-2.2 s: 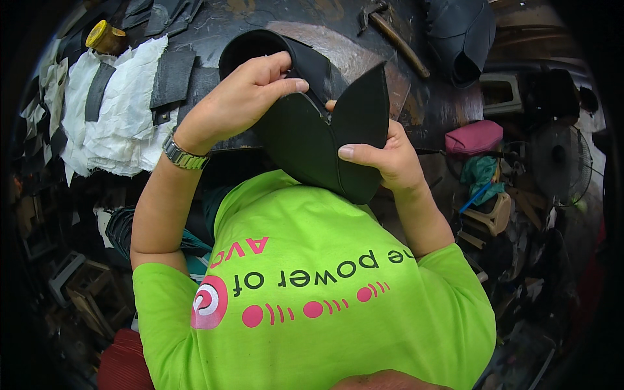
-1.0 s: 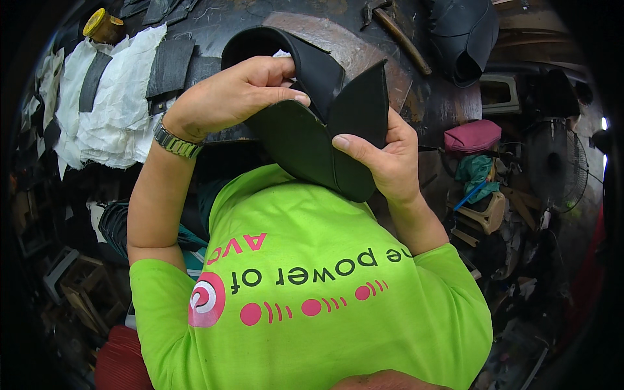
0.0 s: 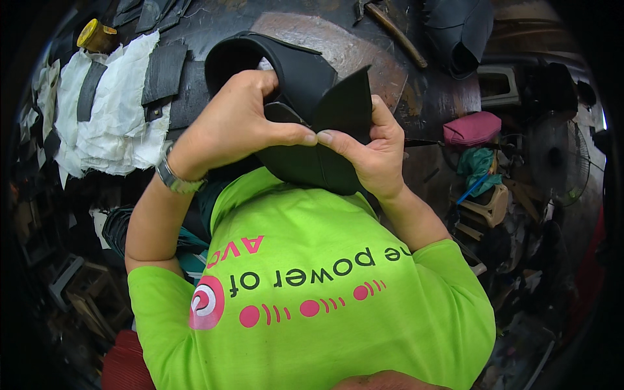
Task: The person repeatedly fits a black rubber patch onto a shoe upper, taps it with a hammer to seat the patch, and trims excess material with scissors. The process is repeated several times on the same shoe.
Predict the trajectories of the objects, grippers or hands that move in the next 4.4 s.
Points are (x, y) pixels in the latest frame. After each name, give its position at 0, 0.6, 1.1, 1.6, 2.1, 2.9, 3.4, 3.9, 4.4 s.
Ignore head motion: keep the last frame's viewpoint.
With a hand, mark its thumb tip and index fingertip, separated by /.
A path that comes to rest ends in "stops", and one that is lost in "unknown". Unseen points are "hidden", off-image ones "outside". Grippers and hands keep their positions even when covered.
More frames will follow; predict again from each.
black shoe upper with teal lining: (297, 109) (296, 107) (289, 106) (291, 110) (291, 112) (298, 111) (285, 117) (278, 117) (273, 118)
left hand: (304, 137)/(291, 110) (292, 131)/(291, 113) (306, 133)/(298, 111) (303, 137)/(294, 108) (301, 136)/(295, 104) (297, 148)/(262, 125) (292, 129)/(288, 113) (294, 134)/(296, 115) (284, 144)/(284, 99)
right hand: (324, 137)/(335, 114) (323, 129)/(341, 132) (317, 124)/(329, 124) (338, 101)/(338, 129) (340, 78)/(331, 90) (324, 90)/(305, 97) (329, 115)/(342, 102) (327, 107)/(328, 102) (319, 103)/(321, 101)

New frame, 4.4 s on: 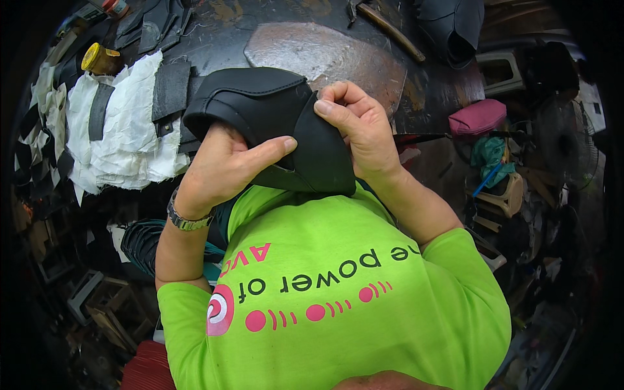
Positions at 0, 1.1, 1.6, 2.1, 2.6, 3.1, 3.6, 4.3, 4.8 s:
black shoe upper with teal lining: (278, 125) (290, 114) (293, 113) (285, 117) (287, 120) (278, 121) (277, 122) (278, 122) (267, 57)
left hand: (291, 148)/(288, 105) (278, 141)/(264, 121) (281, 144)/(267, 126) (271, 146)/(263, 134) (277, 147)/(262, 136) (253, 146)/(244, 139) (256, 139)/(249, 135) (257, 125)/(250, 118) (258, 94)/(258, 76)
right hand: (321, 106)/(322, 104) (325, 71)/(318, 82) (323, 72)/(293, 88) (295, 126)/(287, 116) (294, 147)/(286, 122) (283, 146)/(275, 122) (284, 148)/(274, 120) (285, 151)/(271, 120) (306, 76)/(289, 68)

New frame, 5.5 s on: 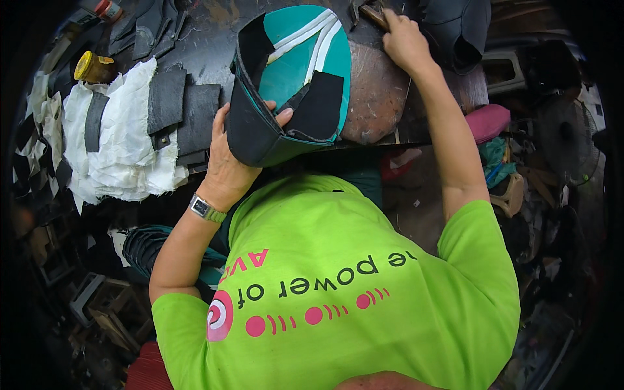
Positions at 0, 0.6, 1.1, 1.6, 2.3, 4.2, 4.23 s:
black shoe upper with teal lining: (290, 86) (288, 87) (290, 91) (297, 65) (309, 66) (318, 81) (318, 81)
wooden-handled claw hammer: (384, 22) (377, 69) (336, 101) (328, 86) (355, 66) (344, 112) (342, 105)
left hand: (267, 139)/(291, 110) (271, 143)/(290, 112) (235, 137)/(225, 107) (228, 90)/(240, 63) (239, 78)/(254, 52) (245, 67)/(259, 52) (245, 66)/(260, 53)
right hand: (390, 29)/(386, 8) (366, 94)/(362, 68) (336, 119)/(329, 95) (322, 99)/(314, 76) (352, 75)/(354, 54) (340, 126)/(335, 99) (344, 122)/(340, 97)

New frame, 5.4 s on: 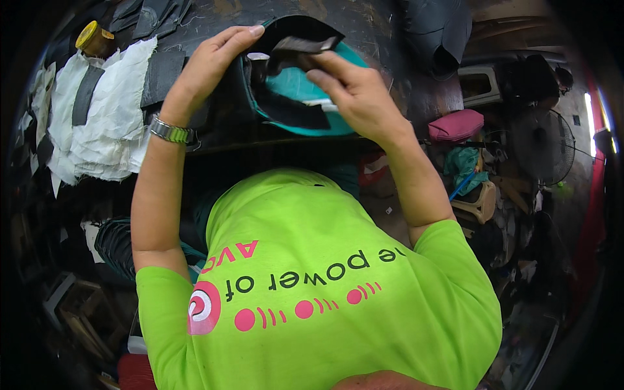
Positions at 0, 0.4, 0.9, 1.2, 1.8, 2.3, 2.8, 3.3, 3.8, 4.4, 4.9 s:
black shoe upper with teal lining: (293, 80) (296, 87) outside (305, 56) (296, 65) (319, 72) (388, 34) (440, 49) (445, 30) stops
wooden-handled claw hammer: (304, 58) (327, 56) (392, 65) (382, 64) (385, 73) stops
left hand: (253, 34)/(262, 30) (272, 19)/(276, 18) (309, 33)/outside (316, 145)/(338, 117) (236, 89)/(243, 74) (297, 60)/(305, 62) (314, 74)/(316, 44) (287, 97)/(294, 85) (300, 107)/(304, 96) (310, 117)/(313, 106) (311, 119)/(314, 108)
right hand: (308, 79)/(303, 61) (328, 80)/(325, 66) (384, 74)/(388, 65) (367, 63)/(370, 42) (312, 145)/(313, 124) (340, 164)/(343, 140) (374, 128)/(387, 118) (421, 83)/(444, 70) (424, 72)/(439, 50) outside outside

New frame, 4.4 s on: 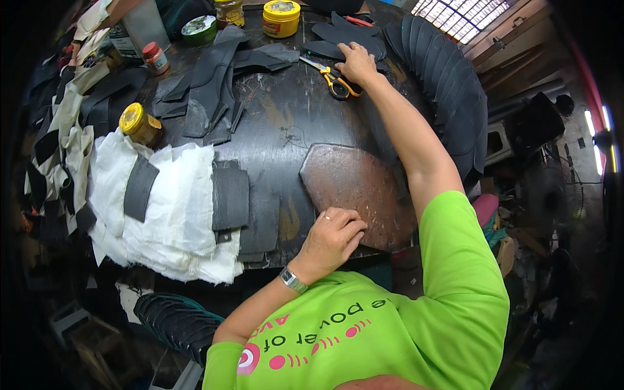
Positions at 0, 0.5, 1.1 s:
flat black piece with teal lining: (339, 51) (346, 49) (397, 31)
left hand: (359, 235)/(362, 226) (359, 237)/(363, 228) (356, 221)/(359, 210)
right hand: (337, 66)/(339, 46) (343, 57)/(342, 50) (408, 36)/(409, 33)

